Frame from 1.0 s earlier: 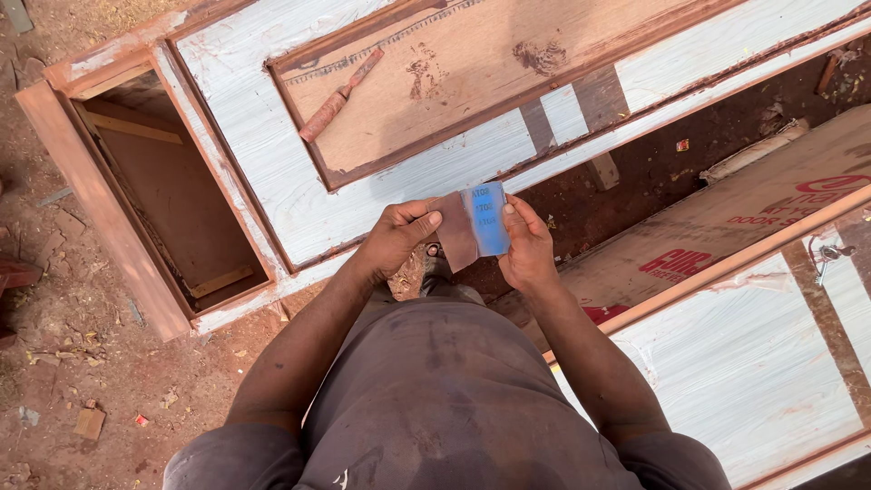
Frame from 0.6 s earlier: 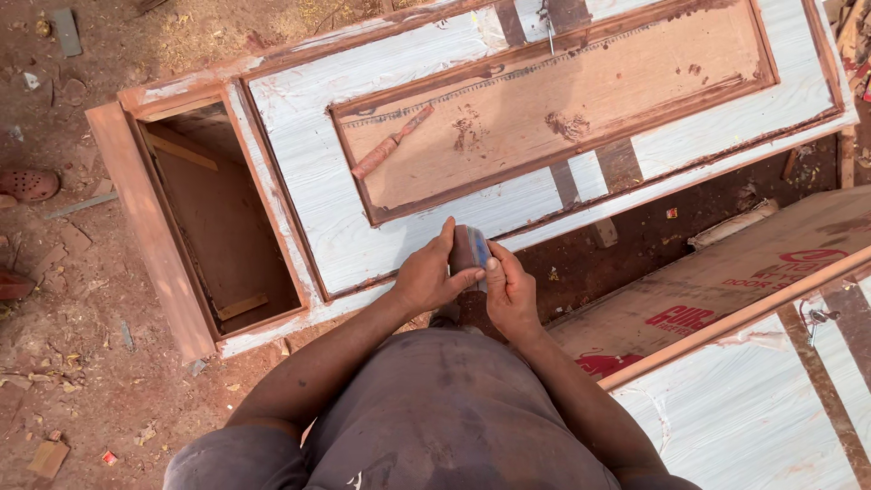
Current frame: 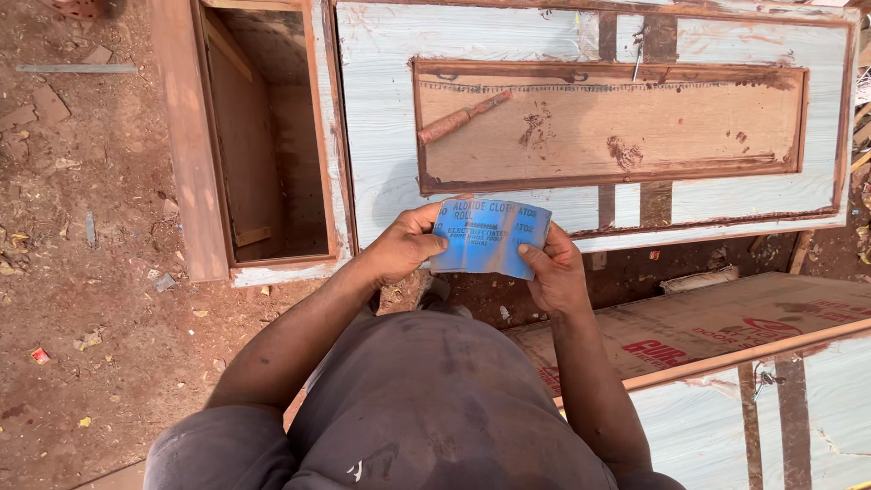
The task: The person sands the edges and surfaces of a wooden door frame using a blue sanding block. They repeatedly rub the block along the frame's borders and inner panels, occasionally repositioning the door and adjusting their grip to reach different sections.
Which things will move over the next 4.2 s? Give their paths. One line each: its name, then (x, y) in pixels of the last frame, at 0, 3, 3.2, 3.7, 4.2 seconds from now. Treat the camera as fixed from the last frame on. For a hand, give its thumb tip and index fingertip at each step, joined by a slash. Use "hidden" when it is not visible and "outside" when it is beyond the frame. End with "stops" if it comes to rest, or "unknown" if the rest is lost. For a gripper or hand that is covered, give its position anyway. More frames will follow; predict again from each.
blue-backed brown sandpaper: (490, 237) hidden hidden (491, 223) (514, 278)
left hand: (450, 243)/(472, 208) (432, 188)/(427, 169) (449, 206)/(443, 185) (462, 250)/(446, 223) (472, 265)/(456, 245)

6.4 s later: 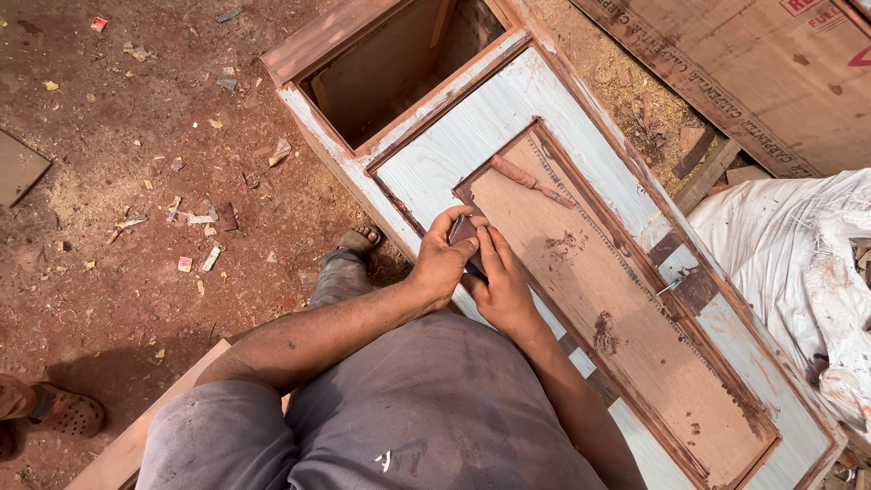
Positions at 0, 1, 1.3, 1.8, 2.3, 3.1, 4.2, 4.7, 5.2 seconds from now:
blue-backed brown sandpaper: (467, 240) (458, 179) (462, 164) (529, 247) (527, 295) (458, 258) (428, 237) (416, 222) (405, 218)
left hand: (476, 240)/(475, 209) (457, 190)/(465, 158) (464, 182)/(457, 145) (525, 262)/(516, 268) (527, 314)/(528, 313) (459, 282)/(471, 281) (342, 183)/(346, 195) (334, 168)/(340, 181) (336, 163)/(344, 180)
right hand: (467, 276)/(482, 225) (484, 159)/(471, 156) (496, 151)/(479, 146) (552, 228)/(532, 222) (538, 267)/(531, 265) (451, 225)/(448, 226) (431, 239)/(432, 234) (421, 226)/(419, 218) (413, 223)/(410, 216)

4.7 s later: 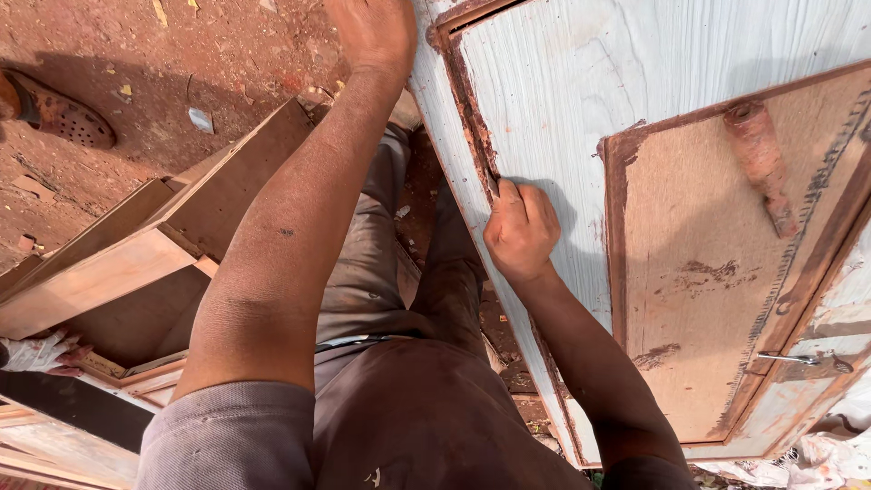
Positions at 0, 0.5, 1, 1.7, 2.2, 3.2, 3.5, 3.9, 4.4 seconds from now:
blue-backed brown sandpaper: (494, 182) (479, 156) (476, 149) (457, 81) (453, 101) (472, 143) (475, 167) (490, 195) (488, 195)
right hand: (500, 194)/(503, 181) (489, 173)/(489, 159) (488, 173)/(491, 159) (475, 115)/(478, 101) (474, 120)/(468, 103) (483, 166)/(481, 149) (476, 162)/(480, 152) (491, 194)/(489, 179) (491, 183)/(488, 173)

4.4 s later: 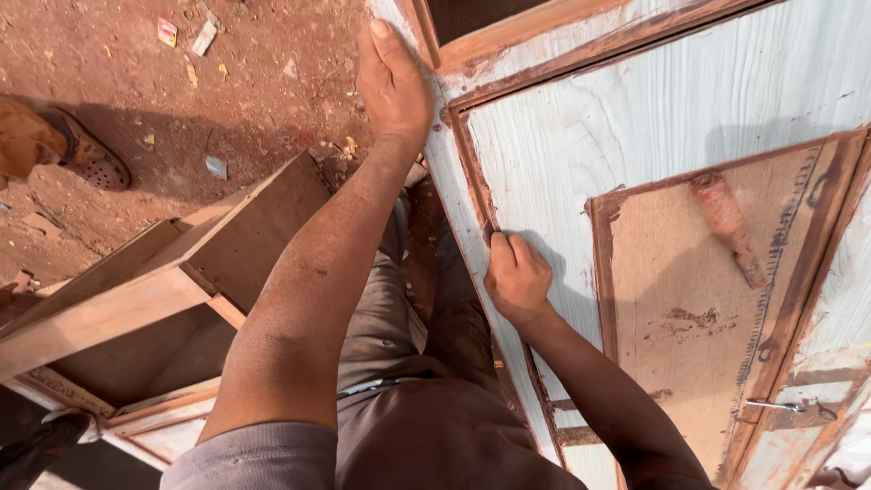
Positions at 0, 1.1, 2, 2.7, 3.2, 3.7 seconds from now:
blue-backed brown sandpaper: (490, 233) (455, 137) (472, 198) (469, 169) (498, 276) (484, 229)
left hand: (384, 31)/(399, 33) (380, 22)/(397, 35) (383, 36)/(399, 56) (383, 17)/(380, 3) (385, 36)/(398, 59) (400, 41)/(400, 60)
right hand: (493, 222)/(491, 213) (471, 182)/(471, 164) (474, 200)/(475, 187) (483, 194)/(479, 175) (504, 280)/(501, 268) (490, 245)/(491, 234)

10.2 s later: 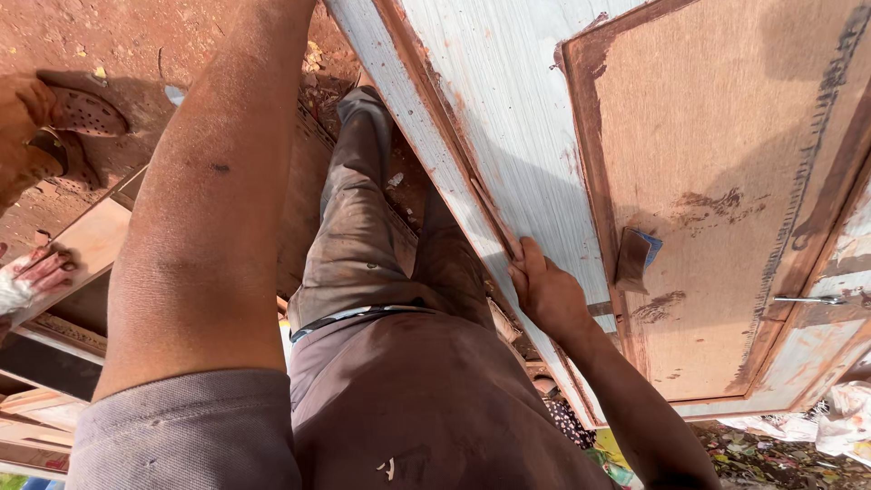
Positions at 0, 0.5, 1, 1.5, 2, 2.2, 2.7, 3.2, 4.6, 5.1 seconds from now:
blue-backed brown sandpaper: (636, 259) (636, 259) (636, 259) (636, 259) (636, 259) (636, 259) (636, 259) (636, 259) (638, 252) (510, 200)
wooden-handled chisel: (509, 238) (458, 157) (406, 82) (532, 12) outside outside outside outside (735, 129) (735, 129)
right hand: (509, 264)/(522, 232) (468, 197)/(484, 162) (422, 126)/(444, 88) (563, 59)/(587, 31) outside outside outside (477, 1)/(538, 36) (615, 254)/(655, 243) (499, 221)/(510, 200)

